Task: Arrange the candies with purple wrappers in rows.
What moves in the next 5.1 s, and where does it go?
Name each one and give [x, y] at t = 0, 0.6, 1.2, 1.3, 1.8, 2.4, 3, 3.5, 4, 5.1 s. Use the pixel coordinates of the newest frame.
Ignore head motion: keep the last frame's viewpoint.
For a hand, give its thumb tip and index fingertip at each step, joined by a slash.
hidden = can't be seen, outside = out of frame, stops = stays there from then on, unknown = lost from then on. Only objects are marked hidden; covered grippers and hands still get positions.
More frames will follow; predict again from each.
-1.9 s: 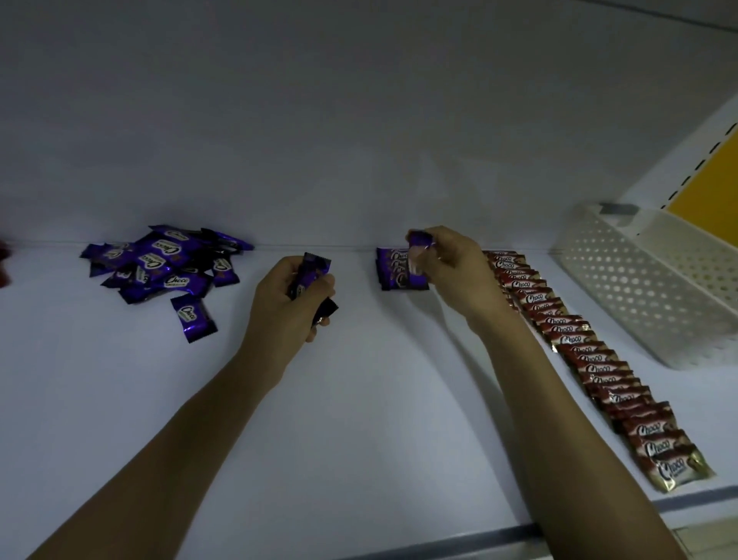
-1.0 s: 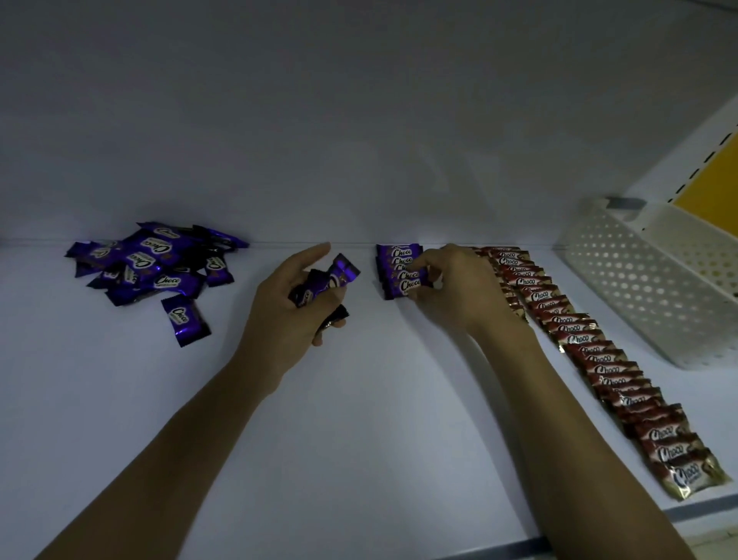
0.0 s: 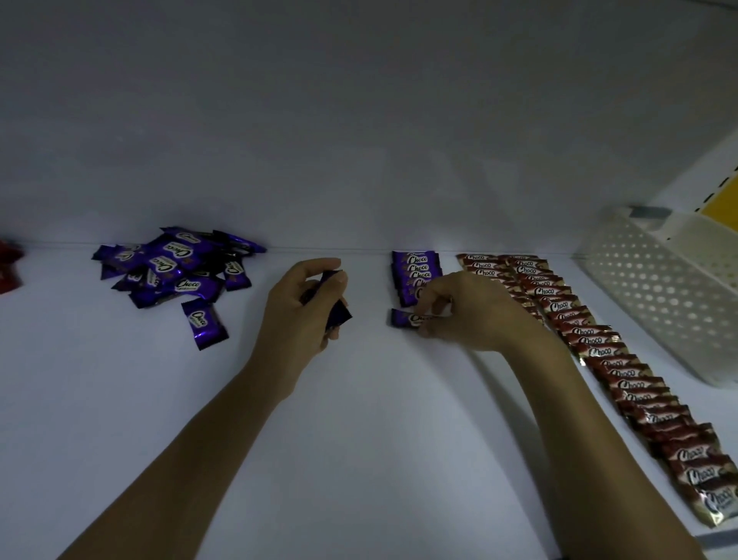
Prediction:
purple Choco candy: [413, 319] [423, 302] hidden hidden hidden [428, 299] stops
purple Choco candy: hidden [342, 292] [391, 284] [394, 306] [375, 314] [432, 316] [433, 311] [430, 311] hidden [432, 308]
purple Choco candy: hidden hidden hidden hidden hidden hidden hidden hidden [333, 289] [413, 349]
small handful of purple candies: [327, 298] [328, 304] [317, 298] [303, 291] [304, 292] [305, 293] [306, 293] [302, 292] [316, 300] hidden
left hand: [339, 272]/[345, 263] [365, 291]/[356, 263] [358, 280]/[351, 270] [337, 270]/[335, 266] [316, 262]/[322, 270] [319, 265]/[327, 269] [318, 265]/[328, 270] [324, 272]/[333, 269] [331, 274]/[334, 244] [330, 287]/[341, 268]
right hand: [413, 326]/[412, 313] [437, 308]/[432, 292] [391, 287]/[393, 280] [383, 316]/[375, 310] [371, 309]/[393, 311] [452, 299]/[436, 306] [436, 307]/[441, 285] [433, 306]/[436, 288] [341, 309]/[352, 308] [425, 336]/[428, 327]

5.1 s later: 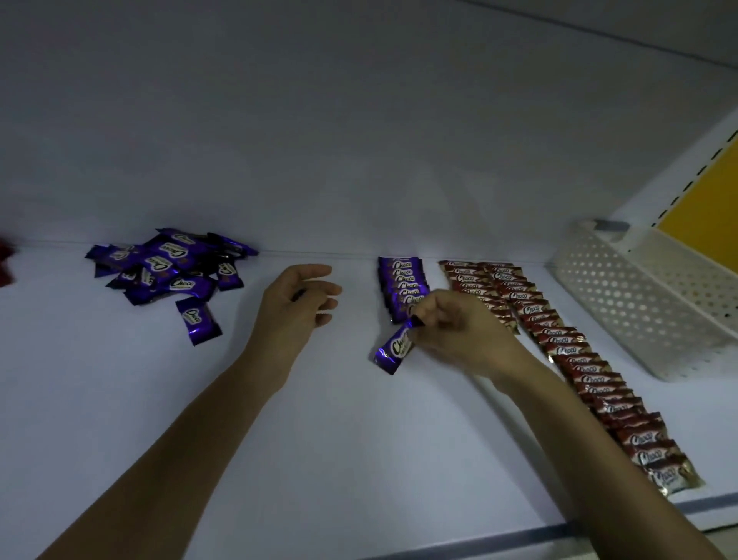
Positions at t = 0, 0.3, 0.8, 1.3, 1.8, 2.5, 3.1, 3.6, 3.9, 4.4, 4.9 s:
purple Choco candy: [399, 345] [419, 354] [420, 350] [423, 338] [422, 318] stops
purple Choco candy: hidden hidden hidden hidden [328, 309] [400, 313] [412, 372] [430, 360] [429, 337] [427, 331] [423, 330]
left hand: [322, 288]/[333, 270] [324, 284]/[337, 274] [327, 285]/[340, 275] [323, 291]/[344, 278] [334, 266]/[375, 261] [320, 266]/[343, 265] [345, 290]/[359, 287] [345, 289]/[358, 281] [349, 287]/[353, 274] [360, 308]/[362, 292] [372, 312]/[369, 282]
right hand: [409, 335]/[412, 325] [433, 349]/[423, 338] [426, 351]/[424, 344] [428, 341]/[429, 329] [400, 314]/[403, 295] [407, 314]/[397, 302] [444, 362]/[429, 349] [437, 367]/[432, 347] [442, 329]/[426, 307] [442, 324]/[435, 299] [465, 328]/[448, 320]

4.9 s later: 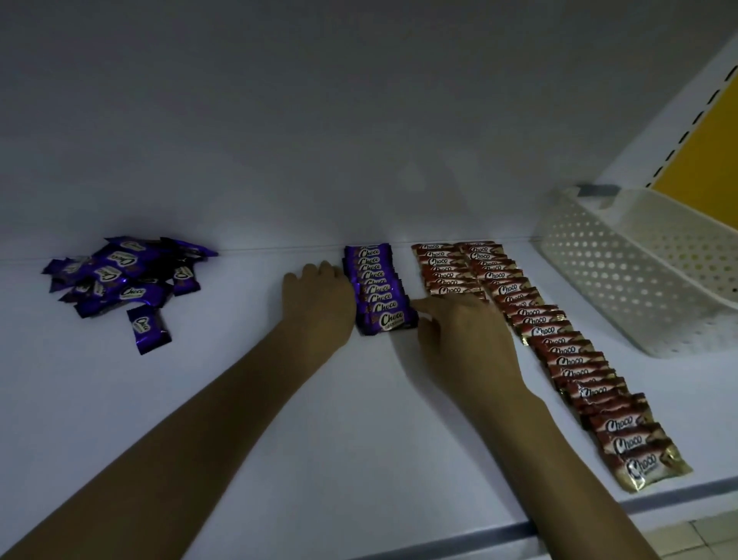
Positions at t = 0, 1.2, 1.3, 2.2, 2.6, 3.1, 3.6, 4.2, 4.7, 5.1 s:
large handful of purple candies: hidden hidden hidden [121, 266] [121, 266] [128, 263] [126, 273] [126, 233] [240, 259] [287, 290]
purple Choco candy: hidden hidden hidden hidden hidden hidden hidden [164, 279] [292, 305] [370, 363]
left hand: [335, 304]/[332, 273] [346, 302]/[338, 267] [347, 303]/[339, 267] [282, 314]/[282, 306] [104, 332]/[58, 291] [186, 283]/[150, 240] [134, 289]/[132, 253] [136, 220]/[157, 227] [257, 248]/[271, 243] [299, 269]/[320, 268]
right hand: [426, 316]/[410, 308] [395, 323]/[387, 300] [395, 324]/[388, 301] [380, 320]/[384, 295] [148, 290]/[160, 266] [185, 293]/[194, 276] [165, 301]/[175, 271] [180, 277]/[186, 235] [318, 299]/[302, 317] [393, 374]/[380, 361]

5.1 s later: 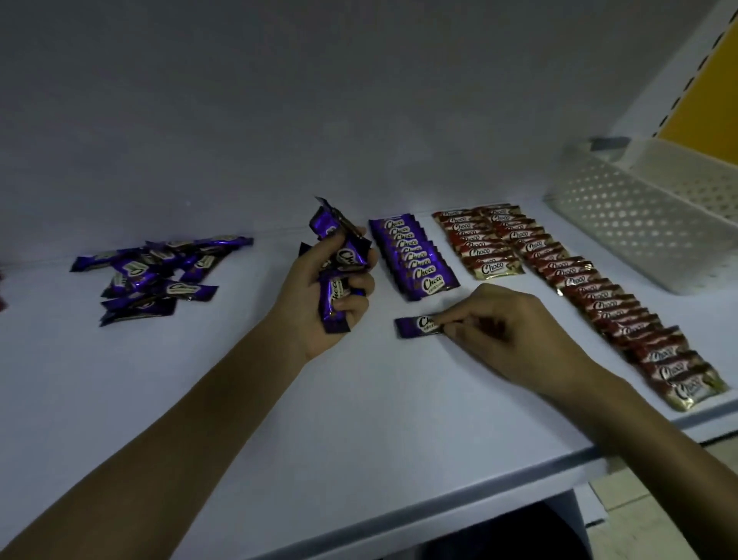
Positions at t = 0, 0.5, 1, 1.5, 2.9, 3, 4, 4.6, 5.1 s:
large handful of purple candies: [338, 261] [340, 267] [357, 276] [344, 274] [361, 285] [357, 284] [350, 280] [354, 301] [349, 291]
purple Choco candy: [422, 324] [439, 305] [438, 298] [438, 291] [438, 291] [438, 291] [438, 291] [438, 291] hidden
purple Choco candy: hidden hidden [378, 240] [433, 316] [443, 302] stops
purple Choco candy: hidden hidden hidden hidden [387, 245] [402, 241] [483, 352] [448, 312] [449, 311]
left hand: [348, 239]/[368, 236] [355, 243]/[376, 237] [377, 249]/[390, 254] [360, 245]/[380, 248] [384, 258]/[398, 254] [379, 253]/[397, 253] [365, 246]/[394, 241] [381, 268]/[408, 274] [372, 259]/[398, 270]
right hand: [446, 333]/[432, 321] [450, 305]/[450, 289] [380, 258]/[381, 249] [451, 317]/[445, 303] [396, 240]/[387, 248] [412, 235]/[404, 241] [493, 338]/[457, 326] [451, 312]/[447, 284] [374, 314]/[363, 296]

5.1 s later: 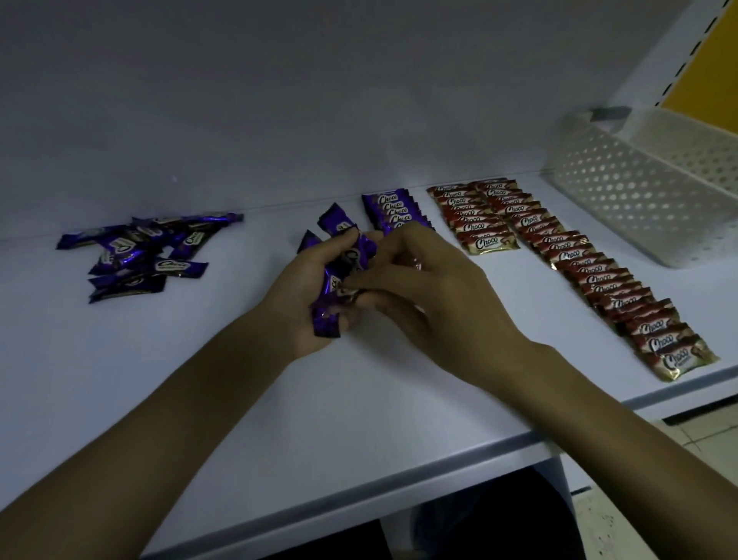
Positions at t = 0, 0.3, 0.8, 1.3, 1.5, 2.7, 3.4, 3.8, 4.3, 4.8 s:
large handful of purple candies: [338, 266] [352, 260] [359, 298] [375, 300] [363, 300] [343, 304] [336, 302] [340, 309] [344, 309] [347, 310]
purple Choco candy: [352, 283] [410, 345] [446, 301] [441, 297] [443, 299] [454, 296] [454, 296] [454, 296] hidden hidden
purple Choco candy: hidden hidden hidden hidden [380, 251] [476, 338] [490, 331] [454, 304] stops
purple Choco candy: hidden hidden hidden hidden hidden [360, 293] [353, 289] [374, 286] [400, 281] [472, 336]
left hand: [362, 232]/[387, 244] [375, 236]/[397, 242] [390, 269]/[410, 275] [410, 276]/[417, 293] [410, 270]/[399, 296] [388, 278]/[374, 288] [364, 288]/[366, 281] [382, 278]/[385, 272] unknown
right hand: [362, 287]/[351, 270] [432, 352]/[419, 332] [453, 310]/[451, 279] [449, 304]/[447, 276] [450, 295]/[446, 266] [473, 359]/[454, 350] [493, 341]/[490, 321] [458, 312]/[454, 281] [414, 277]/[421, 296] [474, 338]/[465, 318]

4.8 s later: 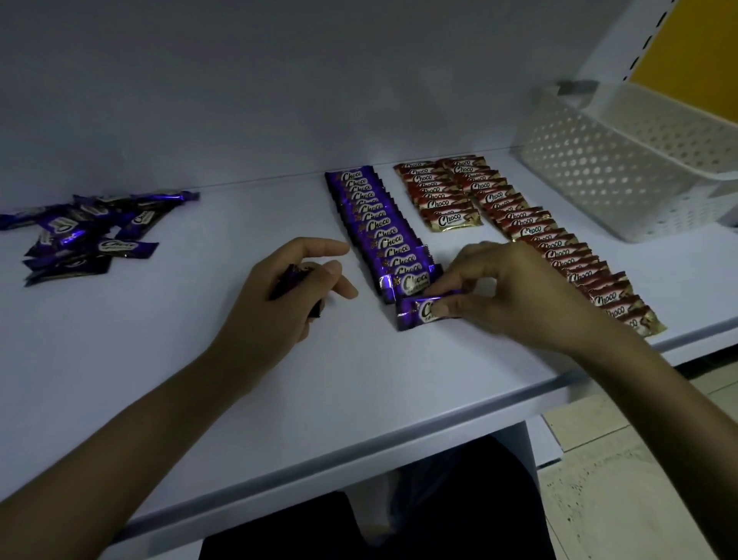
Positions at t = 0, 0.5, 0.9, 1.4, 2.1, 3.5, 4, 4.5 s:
large handful of purple candies: [297, 286] [275, 290] [245, 275] [263, 284] [275, 285] hidden [293, 274] [260, 263]
purple Choco candy: [428, 311] [421, 294] stops
purple Choco candy: hidden hidden [264, 278] [331, 255] [360, 288] [432, 306] [424, 308] hidden
purple Choco candy: hidden hidden hidden [278, 299] [288, 302] hidden [316, 289] [371, 357]
left hand: [329, 263]/[349, 251] [311, 237]/[333, 235] [244, 213]/[299, 221] [299, 274]/[317, 244] [311, 264]/[327, 246] unknown
right hand: [429, 312]/[420, 293] [407, 279]/[404, 260] [244, 323]/[266, 283] [352, 259]/[340, 248] [361, 287]/[379, 266] [436, 315]/[441, 265] [368, 299]/[371, 262] [381, 359]/[375, 346]

